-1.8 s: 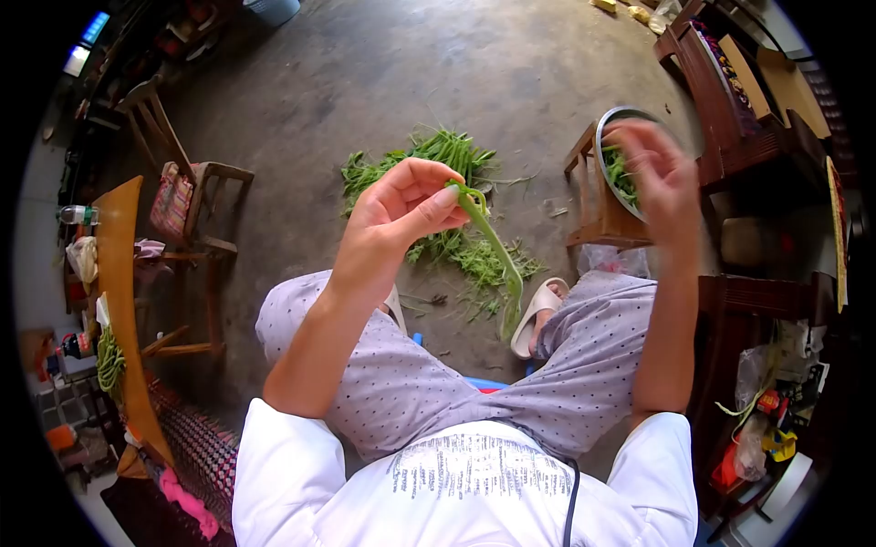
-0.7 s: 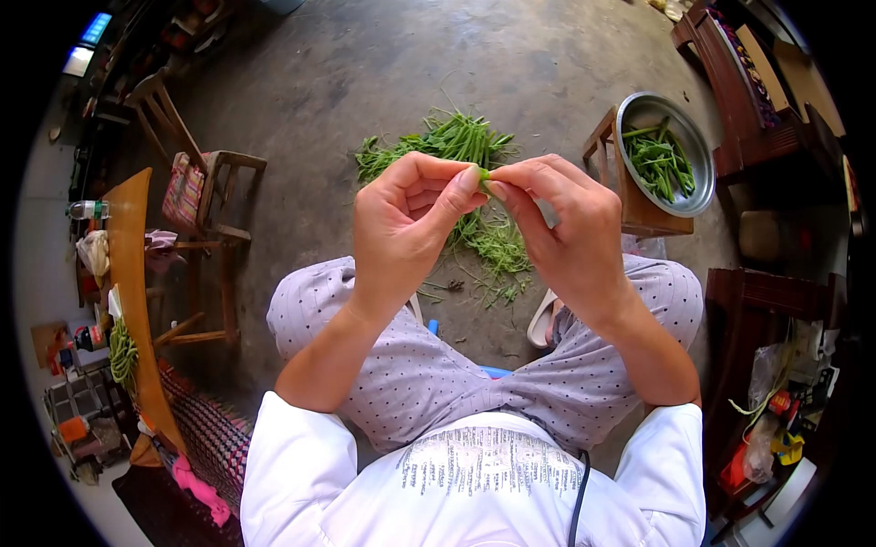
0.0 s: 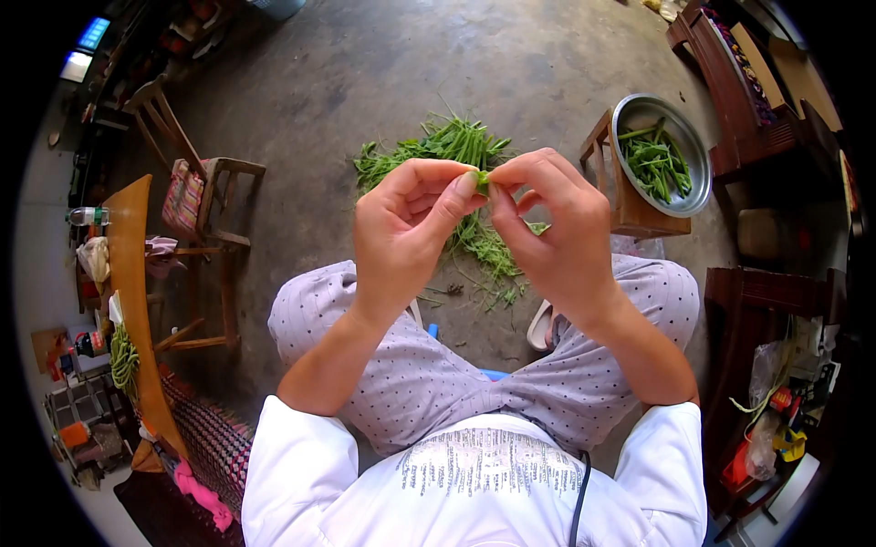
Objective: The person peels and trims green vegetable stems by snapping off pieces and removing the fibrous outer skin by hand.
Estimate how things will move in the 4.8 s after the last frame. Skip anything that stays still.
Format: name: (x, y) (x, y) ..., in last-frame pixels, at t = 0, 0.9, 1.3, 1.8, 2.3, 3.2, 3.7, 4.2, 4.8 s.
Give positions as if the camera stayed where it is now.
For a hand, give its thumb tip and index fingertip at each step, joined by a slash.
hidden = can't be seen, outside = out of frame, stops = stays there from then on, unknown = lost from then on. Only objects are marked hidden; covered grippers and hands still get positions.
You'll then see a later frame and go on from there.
green vegetable stem: (482, 182) (481, 180) (480, 180) (478, 180) (486, 182) (494, 197) (480, 216) (485, 222) (472, 204)
left hand: (467, 182)/(466, 173) (469, 184)/(468, 174) (468, 185)/(467, 174) (465, 182)/(467, 174) (473, 187)/(472, 177) (410, 155)/(421, 140) (413, 175)/(424, 160) (464, 206)/(469, 185) (460, 207)/(467, 184)
right hand: (496, 191)/(501, 182) (500, 194)/(499, 184) (492, 195)/(501, 186) (499, 191)/(497, 183) (490, 194)/(505, 189) (534, 164)/(524, 162) (548, 180)/(540, 149) (491, 213)/(485, 196) (488, 213)/(485, 196)

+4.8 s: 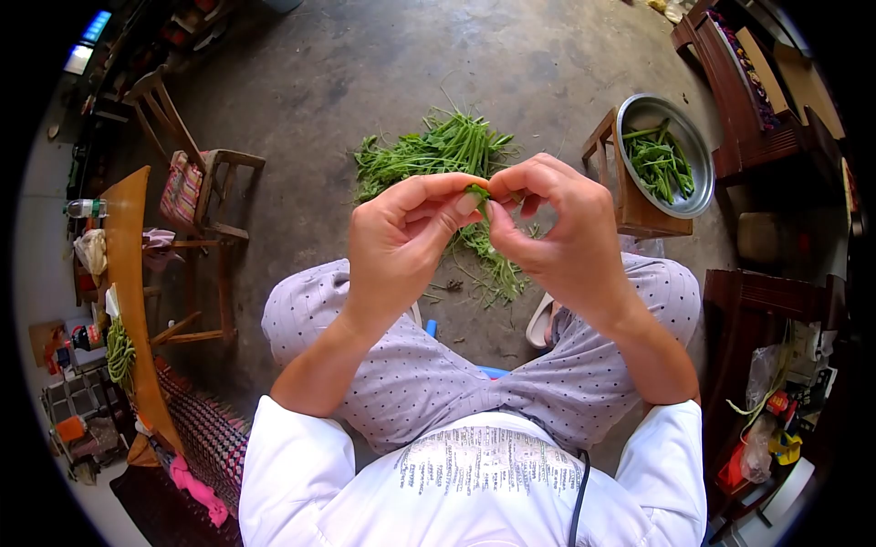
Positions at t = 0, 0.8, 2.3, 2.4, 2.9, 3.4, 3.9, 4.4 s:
green vegetable stem: (480, 200) (519, 229) (408, 200) (417, 201) (468, 205) (475, 208) (468, 193) (475, 172)
left hand: (469, 202)/(475, 179) (457, 182)/(472, 164) (335, 177)/(351, 151) (336, 173)/(349, 149) (453, 222)/(440, 181) (452, 214)/(454, 197) (450, 195)/(456, 179) (451, 169)/(470, 155)
right hand: (497, 209)/(494, 191) (507, 181)/(498, 181) (514, 213)/(499, 187) (480, 236)/(467, 203) (496, 213)/(494, 188) (499, 214)/(498, 197) (478, 213)/(485, 203) (492, 191)/(493, 182)

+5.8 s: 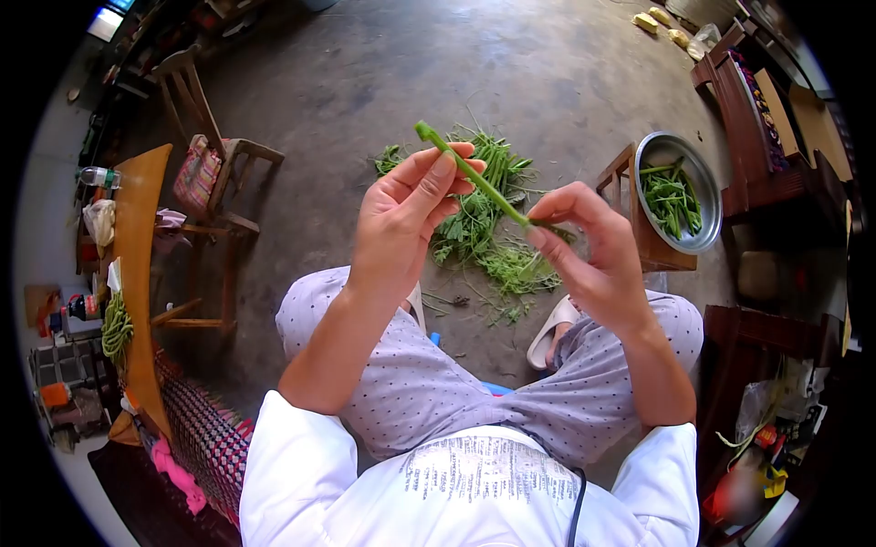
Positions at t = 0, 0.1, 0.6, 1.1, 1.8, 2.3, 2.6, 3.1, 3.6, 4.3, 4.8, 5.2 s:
green vegetable stem: (486, 187) (485, 197) (526, 219) (523, 222) (525, 204) (510, 206) (505, 207) (523, 221) (521, 214) (520, 210) (520, 207) (521, 223)
left hand: (443, 160)/(465, 145) (452, 172)/(472, 155) (521, 236)/(513, 178) (506, 217)/(509, 197) (520, 212)/(519, 196) (478, 171)/(492, 166) (456, 167)/(473, 162) (501, 204)/(513, 192) (503, 208)/(512, 188) (521, 228)/(513, 186) (517, 220)/(511, 181) (499, 203)/(493, 168)
right hand: (534, 236)/(538, 218) (531, 245)/(532, 228) (542, 217)/(542, 202) (540, 220)/(537, 206) (544, 220)/(548, 210) (559, 207)/(550, 204) (605, 203)/(607, 207) (542, 232)/(539, 215) (540, 233)/(545, 224) (540, 232)/(550, 218) (538, 229)/(550, 215) (550, 228)/(545, 221)

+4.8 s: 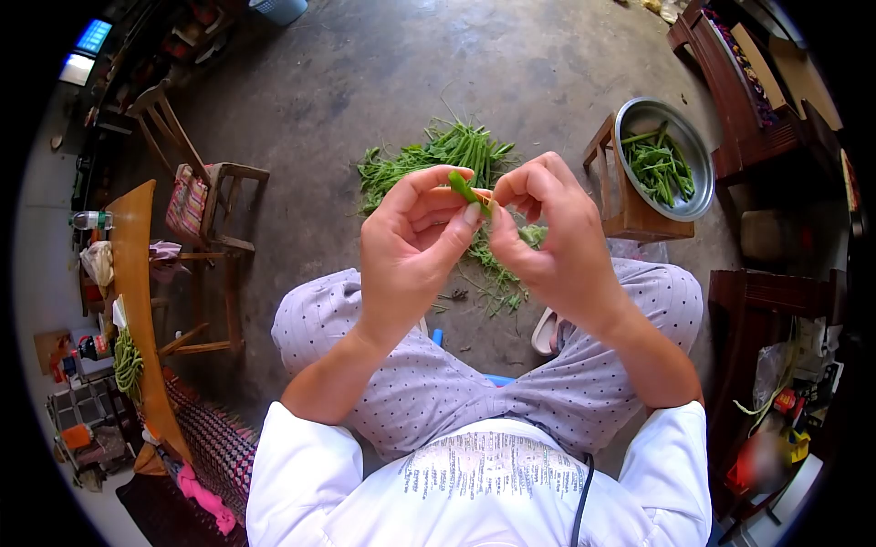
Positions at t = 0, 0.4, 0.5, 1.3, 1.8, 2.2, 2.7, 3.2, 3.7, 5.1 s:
green vegetable stem: (475, 198) (476, 215) (468, 208) (471, 206) (472, 204) (474, 208) (448, 195) (448, 223) (465, 221) (472, 217)
left hand: (473, 213)/(463, 172) (451, 197)/(444, 162) (444, 189)/(439, 156) (457, 204)/(447, 162) (463, 211)/(453, 164) (458, 203)/(445, 160) (397, 175)/(392, 142) (415, 196)/(411, 155) (453, 213)/(438, 169) (459, 207)/(446, 158)
right hand: (498, 218)/(507, 202) (503, 217)/(499, 210) (509, 228)/(501, 222) (494, 213)/(493, 198) (496, 215)/(498, 200) (491, 206)/(489, 202) (513, 201)/(505, 204) (510, 224)/(507, 204) (478, 216)/(475, 202) (486, 207)/(482, 191)

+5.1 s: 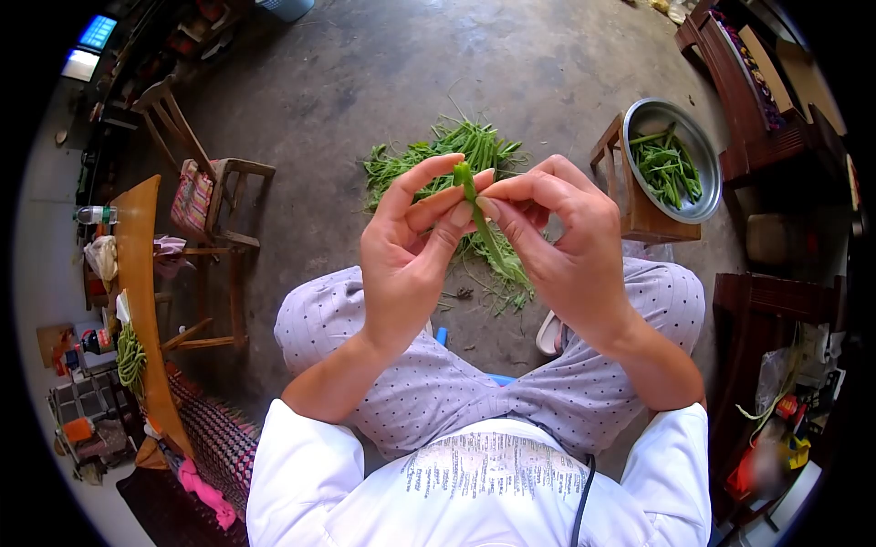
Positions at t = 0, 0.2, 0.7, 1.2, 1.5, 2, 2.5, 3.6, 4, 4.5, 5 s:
green vegetable stem: (479, 216) (480, 215) (489, 218) (490, 218) (487, 217) (483, 207) (479, 200) (454, 209) (465, 205) (473, 217) (471, 214)
left hand: (466, 206)/(453, 156) (468, 210)/(463, 163) (472, 214)/(470, 169) (459, 200)/(473, 180) (462, 196)/(475, 184) (467, 204)/(478, 194) (470, 203)/(473, 193) (394, 177)/(419, 163) (460, 214)/(473, 196) (446, 200)/(466, 191) (462, 210)/(470, 199)
right hand: (493, 207)/(489, 190) (495, 207)/(493, 191) (506, 197)/(508, 180) (500, 210)/(499, 192) (497, 209)/(495, 192) (500, 208)/(499, 191) (500, 207)/(500, 195) (514, 233)/(509, 208) (495, 238)/(498, 225) (501, 235)/(501, 224) (502, 236)/(502, 226)

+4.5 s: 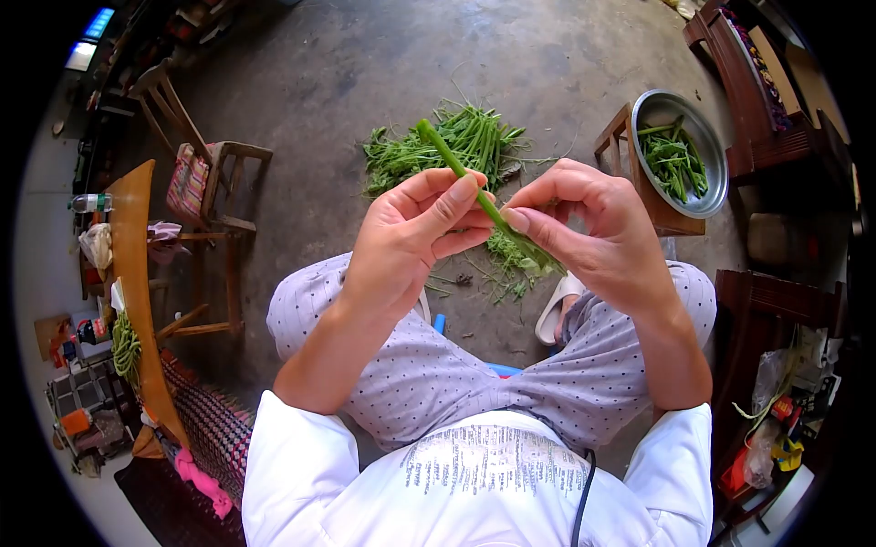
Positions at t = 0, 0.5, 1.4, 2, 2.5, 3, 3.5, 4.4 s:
green vegetable stem: (483, 201) (481, 197) (482, 188) (486, 187) (491, 185) (496, 189) (492, 195) (487, 197)
left hand: (454, 181)/(476, 173) (472, 192)/(480, 182) (481, 196)/(486, 184) (480, 194)/(485, 182) (493, 200)/(494, 182) (504, 210)/(501, 187) (488, 197)/(486, 180) (482, 202)/(488, 175)
right hand: (513, 221)/(514, 209) (514, 222)/(514, 211) (517, 215)/(519, 206) (525, 210)/(525, 203) (524, 213)/(530, 204) (524, 207)/(533, 195) (536, 200)/(548, 182) (600, 147)/(593, 154)

